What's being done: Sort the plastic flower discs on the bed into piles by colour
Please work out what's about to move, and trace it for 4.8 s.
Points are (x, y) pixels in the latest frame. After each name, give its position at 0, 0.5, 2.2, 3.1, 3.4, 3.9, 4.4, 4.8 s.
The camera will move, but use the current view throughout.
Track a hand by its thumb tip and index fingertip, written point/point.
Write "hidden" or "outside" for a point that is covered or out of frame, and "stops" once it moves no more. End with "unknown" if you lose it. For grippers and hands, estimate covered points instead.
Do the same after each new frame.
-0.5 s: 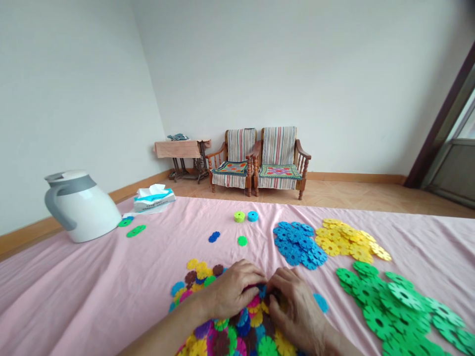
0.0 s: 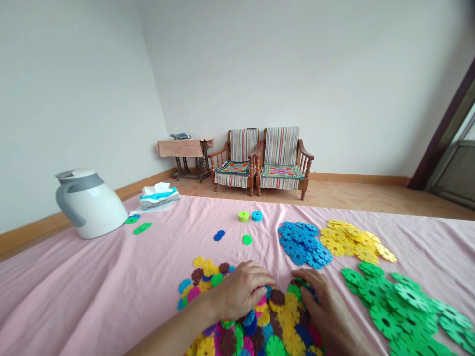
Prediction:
brown flower disc: (277, 297) (277, 297) (277, 297) (258, 309) (250, 314) (261, 293) (269, 275) (274, 270)
left hand: (270, 290)/(284, 289) (265, 290)/(282, 296) (260, 291)/(273, 290) (245, 300)/(260, 304) (243, 301)/(258, 305) (239, 287)/(248, 288) (239, 287)/(248, 290) (240, 287)/(248, 293)
right hand: (302, 286)/(291, 276) (295, 315)/(279, 296) (275, 315)/(270, 296) (258, 323)/(254, 310) (259, 318)/(254, 324) (260, 296)/(270, 305) (270, 273)/(270, 280) (281, 265)/(281, 260)

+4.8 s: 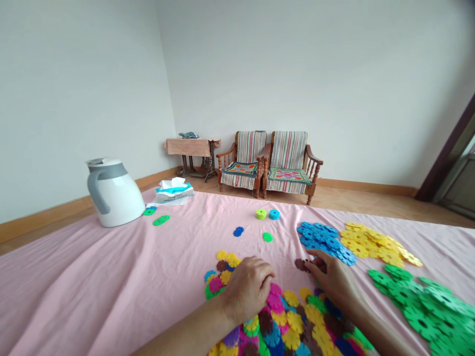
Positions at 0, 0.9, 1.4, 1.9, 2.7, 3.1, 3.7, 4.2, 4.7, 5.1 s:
yellow flower disc: (291, 298) (291, 298) (291, 298) (291, 298) (291, 298) (293, 296) (272, 258) (216, 234) (213, 242) hidden
left hand: (270, 278)/(278, 284) (281, 295)/(291, 301) (282, 295)/(290, 301) (251, 265)/(262, 265) (288, 297)/(296, 288) (289, 302)/(302, 299) (266, 258)/(272, 261) (212, 235)/(215, 237) (208, 238)/(214, 234) (216, 260)/(222, 255)
right hand: (306, 260)/(305, 256) (312, 292)/(308, 286) (314, 295)/(312, 293) (303, 304)/(288, 289) (309, 272)/(304, 275) (310, 271)/(307, 277) (310, 272)/(308, 282) (309, 276)/(306, 282) stops

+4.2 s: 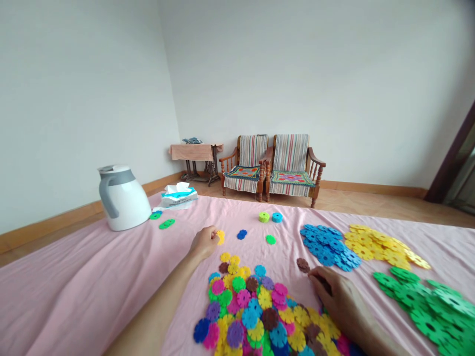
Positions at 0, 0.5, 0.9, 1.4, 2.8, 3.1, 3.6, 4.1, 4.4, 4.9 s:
yellow flower disc: (220, 236) (215, 244) stops
yellow flower disc: (226, 257) (226, 257) (225, 258) (215, 245) (219, 248) hidden hidden hidden hidden hidden
yellow flower disc: (233, 269) (233, 269) (233, 269) (233, 269) (233, 269) (234, 270) (234, 271) (234, 270) (234, 269) (226, 255)
left hand: (216, 237)/(219, 240) (212, 241)/(218, 237) (221, 262)/(227, 258) (209, 242)/(212, 241) (218, 243)/(222, 242) (232, 282)/(235, 270) (229, 275)/(235, 273) (227, 274)/(235, 272) (228, 271)/(235, 272) (228, 263)/(230, 269)

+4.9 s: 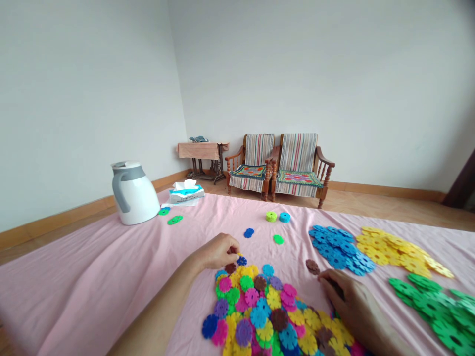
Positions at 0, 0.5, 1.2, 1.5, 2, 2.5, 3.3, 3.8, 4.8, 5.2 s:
yellow flower disc: (234, 252) (227, 240) (226, 245) stops
pink flower disc: (225, 284) (225, 284) (226, 284) (229, 278) (230, 274) (264, 262) stops
light blue flower disc: (267, 271) (267, 271) (267, 271) (267, 271) (267, 271) (267, 271) (267, 271) (267, 271) (255, 269) (237, 231)
left hand: (235, 261)/(238, 266) (225, 241)/(229, 242) (221, 299)/(223, 279) (220, 289)/(221, 284) (224, 284)/(226, 277) (266, 258)/(269, 264) (264, 263)/(267, 267) (256, 265)/(261, 266) (251, 267)/(253, 264) (234, 232)/(235, 230)

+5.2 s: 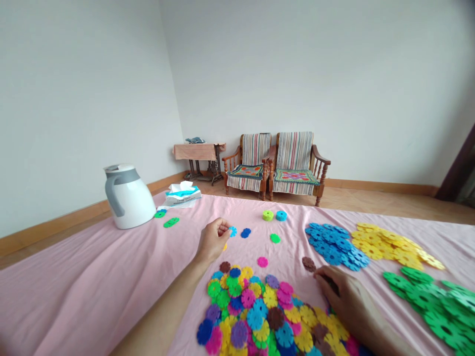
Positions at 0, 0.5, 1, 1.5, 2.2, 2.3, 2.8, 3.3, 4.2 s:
light blue flower disc: (232, 231) (235, 226) (267, 252) (272, 275) hidden hidden hidden hidden hidden
left hand: (230, 232)/(231, 230) (232, 226)/(233, 226) (265, 249)/(266, 247) (269, 270)/(275, 272) (270, 289)/(281, 294) (270, 288)/(281, 294) (272, 283)/(282, 289) (269, 276)/(277, 278) (260, 257)/(263, 255)
right hand: (317, 277)/(316, 283) (317, 275)/(315, 283) (319, 275)/(317, 284) (331, 263)/(322, 263) (338, 285)/(332, 283) (335, 290)/(331, 291) (370, 295)/(357, 295) (337, 311)/(316, 306) (358, 286)/(359, 293)

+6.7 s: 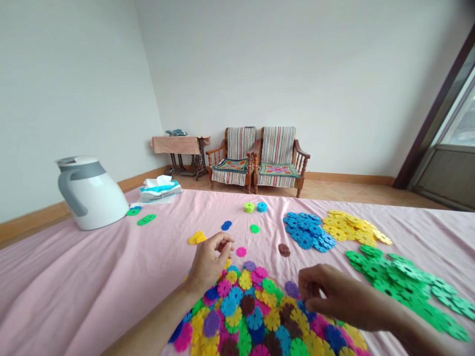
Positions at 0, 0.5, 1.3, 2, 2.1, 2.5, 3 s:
light blue flower disc: (324, 278) (324, 278) (324, 278) (324, 278) (324, 278) (325, 279) (312, 267)
dark blue flower disc: (304, 307) (324, 269) (303, 284) stops
right hand: (319, 306)/(313, 306) (327, 262)/(328, 268) (320, 267)/(315, 268) (336, 281)/(323, 274) (334, 283)/(322, 275) (334, 282)/(327, 278) (314, 270)/(316, 271)

